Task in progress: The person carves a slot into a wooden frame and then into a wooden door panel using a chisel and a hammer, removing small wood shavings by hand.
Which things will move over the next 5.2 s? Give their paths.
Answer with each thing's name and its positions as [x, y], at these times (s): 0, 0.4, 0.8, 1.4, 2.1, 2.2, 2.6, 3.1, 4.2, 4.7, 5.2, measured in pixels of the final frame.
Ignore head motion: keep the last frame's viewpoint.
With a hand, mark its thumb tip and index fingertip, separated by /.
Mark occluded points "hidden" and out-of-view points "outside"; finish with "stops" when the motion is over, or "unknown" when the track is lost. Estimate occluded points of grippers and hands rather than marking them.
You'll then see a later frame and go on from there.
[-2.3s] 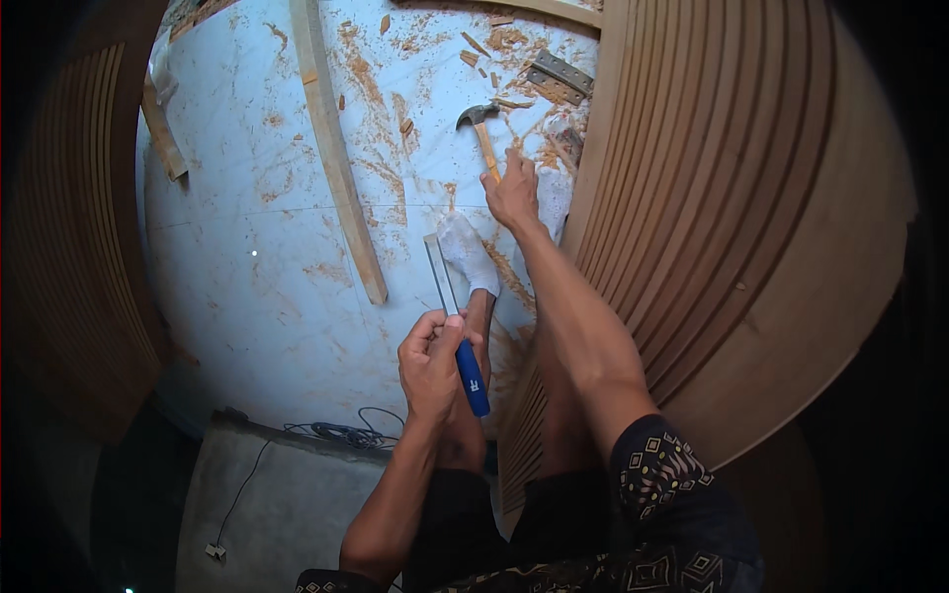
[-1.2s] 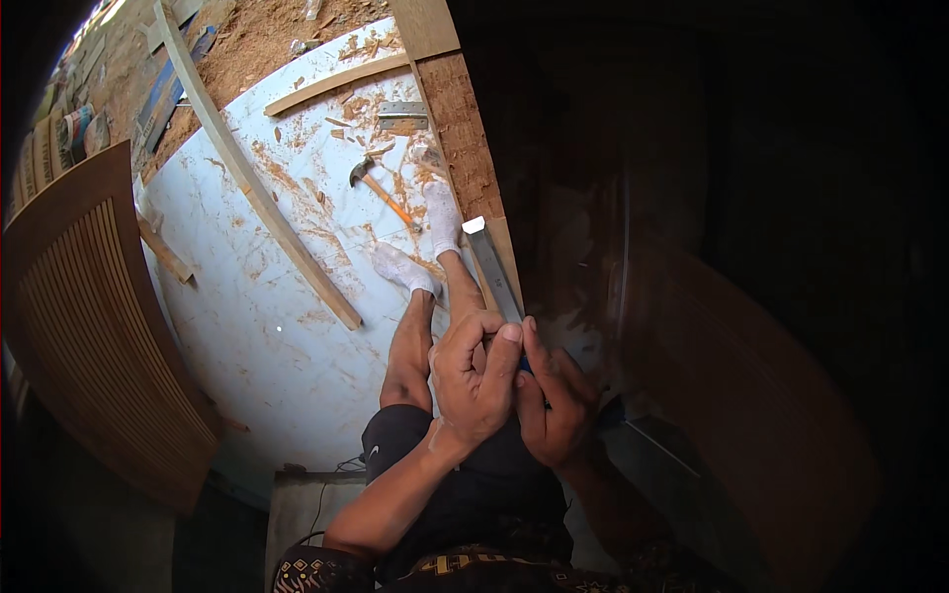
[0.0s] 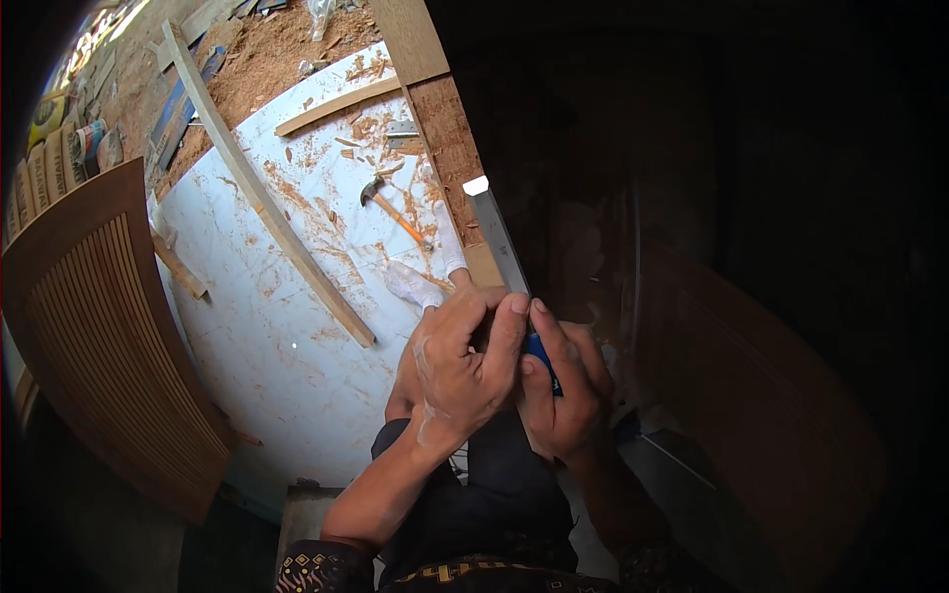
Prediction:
chisel with blue handle: [512, 274] [498, 226] [500, 217] [501, 213] [500, 210] [505, 214] [501, 204] [502, 212] [505, 206] [503, 208] [575, 242]
left hand: [515, 298]/[511, 310] [512, 241]/[423, 174] [509, 235]/[424, 169] [516, 233]/[424, 168] [516, 228]/[425, 163] [516, 229]/[425, 164] [512, 231]/[421, 169] [505, 225]/[423, 165] [511, 226]/[420, 166] [507, 219]/[421, 162] [496, 166]/[382, 92]
right hand: [533, 355]/[537, 303] [527, 317]/[531, 263] [528, 309]/[530, 258] [529, 309]/[533, 258] [528, 298]/[533, 249] [529, 300]/[533, 251] [529, 293]/[532, 245] [525, 286]/[528, 239] [530, 285]/[531, 238] [526, 280]/[528, 234] [563, 312]/[580, 267]

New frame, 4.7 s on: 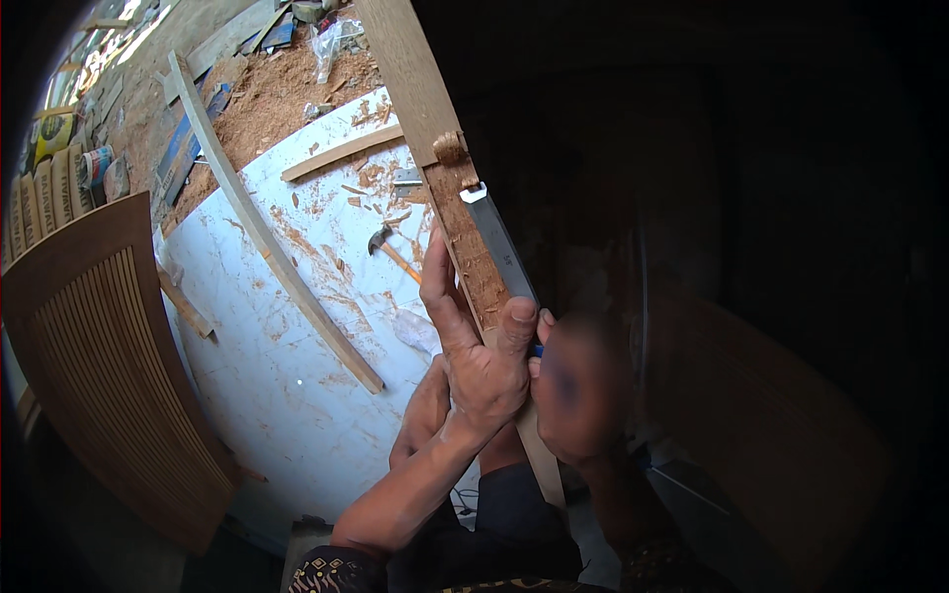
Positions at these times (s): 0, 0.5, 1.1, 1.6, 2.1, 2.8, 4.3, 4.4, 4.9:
chisel with blue handle: [516, 283] [587, 310] [544, 353] [540, 340] [540, 321] [533, 312] [521, 286] [529, 291] [517, 278]
left hand: [521, 298]/[430, 232] [510, 244]/[389, 164] [526, 358]/[426, 278] [556, 363]/[454, 287] [562, 347]/[451, 271] [554, 338]/[443, 262] [540, 308]/[435, 242] [540, 308]/[437, 242] [526, 291]/[435, 226]
right hand: [539, 352]/[541, 309] [575, 380]/[592, 335] [565, 415]/[562, 376] [563, 405]/[563, 367] [570, 391]/[567, 351] [566, 381]/[561, 339] [557, 359]/[554, 313] [560, 363]/[557, 316] [549, 348]/[547, 299]

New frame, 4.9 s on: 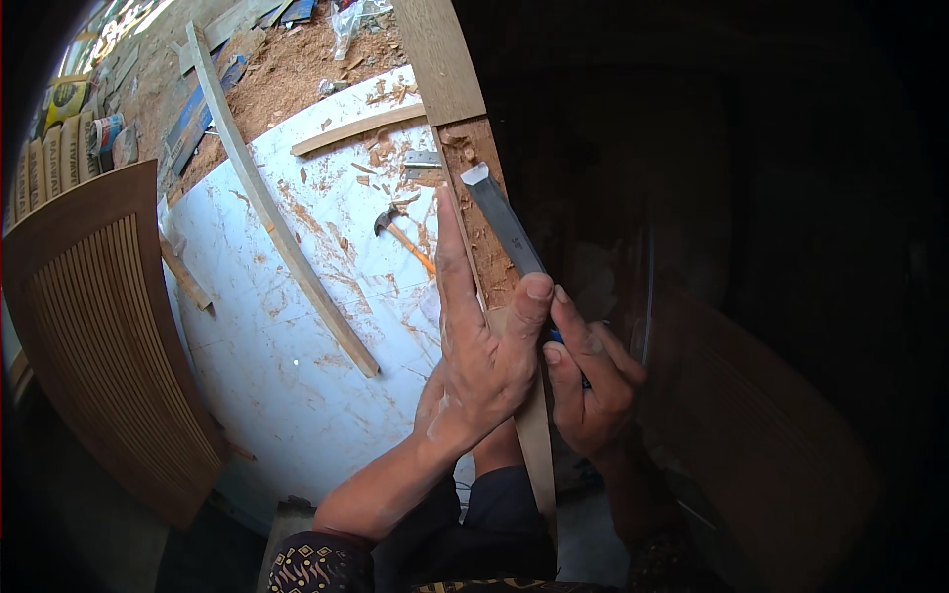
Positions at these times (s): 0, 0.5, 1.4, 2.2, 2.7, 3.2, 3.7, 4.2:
chisel with blue handle: [526, 262] [528, 257] [525, 243] [512, 253] [616, 303] [515, 331] [510, 320] [505, 269]
left hand: [536, 274]/[444, 203] [538, 270]/[442, 199] [530, 261]/[439, 192] [518, 275]/[444, 195] [468, 145]/[420, 106] [532, 346]/[454, 240] [536, 340]/[450, 237] [511, 288]/[450, 209]
right hand: [554, 339]/[556, 286] [554, 334]/[556, 280] [550, 330]/[552, 271] [549, 344]/[543, 284] [591, 393]/[611, 331] [528, 426]/[538, 376] [521, 416]/[531, 373] [516, 394]/[527, 337]

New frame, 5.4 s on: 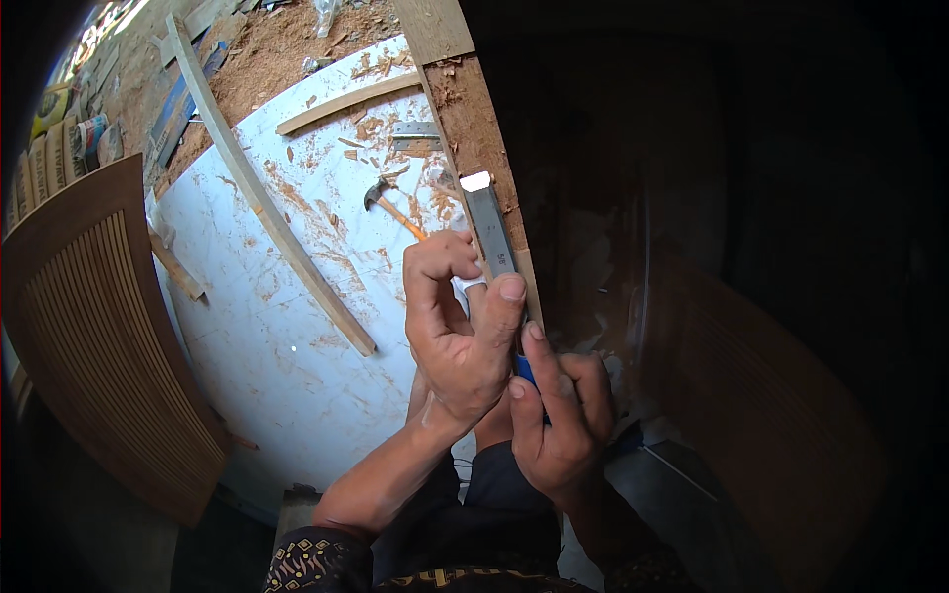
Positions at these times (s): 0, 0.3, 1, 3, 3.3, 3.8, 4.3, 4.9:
chisel with blue handle: [501, 262] [499, 253] [523, 295] [507, 259] [505, 257] [505, 254] [497, 230] [488, 198]
left hand: [512, 285]/[471, 260] [512, 274]/[470, 278] [526, 319]/[527, 334] [509, 283]/[557, 315] [510, 278]/[554, 309] [505, 269]/[556, 303] [502, 254]/[552, 289] [497, 218]/[549, 260]
right hand: [519, 377]/[529, 331] [520, 366]/[529, 322] [537, 414]/[553, 352] [553, 399]/[539, 331] [552, 393]/[538, 324] [552, 387]/[538, 319] [551, 374]/[533, 305] [543, 356]/[528, 277]

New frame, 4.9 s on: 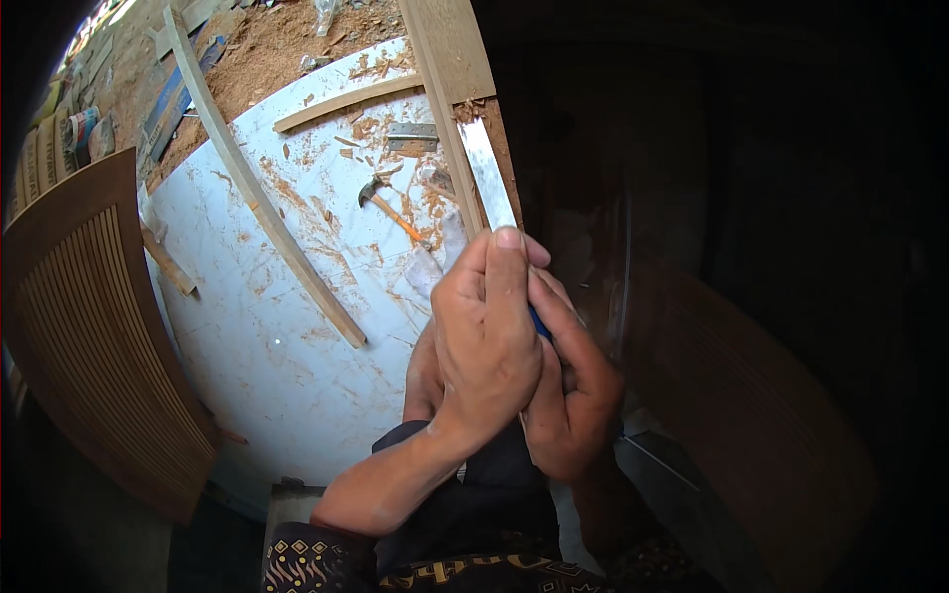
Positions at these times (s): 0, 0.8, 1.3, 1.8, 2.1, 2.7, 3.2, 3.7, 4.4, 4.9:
chisel with blue handle: [501, 216] [499, 197] [643, 246] [544, 308] [524, 301] [520, 264] [521, 262] [520, 254] [523, 235] [511, 223]
left hand: [510, 235]/[548, 267] [507, 210]/[544, 251] [512, 235]/[512, 225] [309, 122]/[305, 126] [520, 311]/[552, 306] [516, 287]/[557, 310] [514, 280]/[568, 314] [520, 273]/[559, 304] [518, 242]/[566, 280] [511, 242]/[556, 278]
right hand: [542, 344]/[531, 280] [540, 326]/[530, 261] [637, 325]/[620, 255] [555, 385]/[559, 326] [544, 379]/[540, 326] [552, 357]/[544, 299] [548, 357]/[544, 297] [551, 353]/[543, 290] [554, 331]/[545, 268] [549, 328]/[540, 264]

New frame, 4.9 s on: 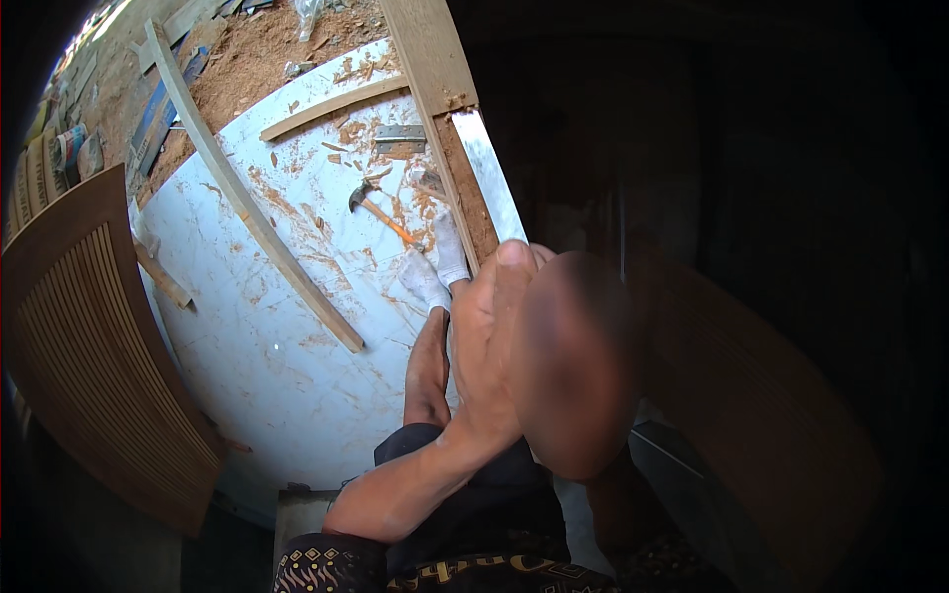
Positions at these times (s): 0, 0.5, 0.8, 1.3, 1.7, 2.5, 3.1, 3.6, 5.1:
chisel with blue handle: [509, 228] [546, 317] [520, 358] [515, 354] [516, 347] [520, 349] [516, 341] [507, 308] [511, 330]
left hand: [510, 249]/[557, 282] [527, 363]/[546, 333] [520, 374]/[549, 352] [514, 369]/[542, 360] [514, 359]/[537, 351] [518, 361]/[547, 362] [516, 355]/[544, 357] [508, 333]/[537, 339] [510, 347]/[540, 353]
right hand: [553, 336]/[541, 270] [564, 393]/[561, 338] [536, 421]/[534, 376] [537, 425]/[534, 376] [536, 409]/[533, 360] [539, 415]/[534, 364] [538, 413]/[532, 362] [532, 398]/[526, 344] [534, 411]/[529, 357]

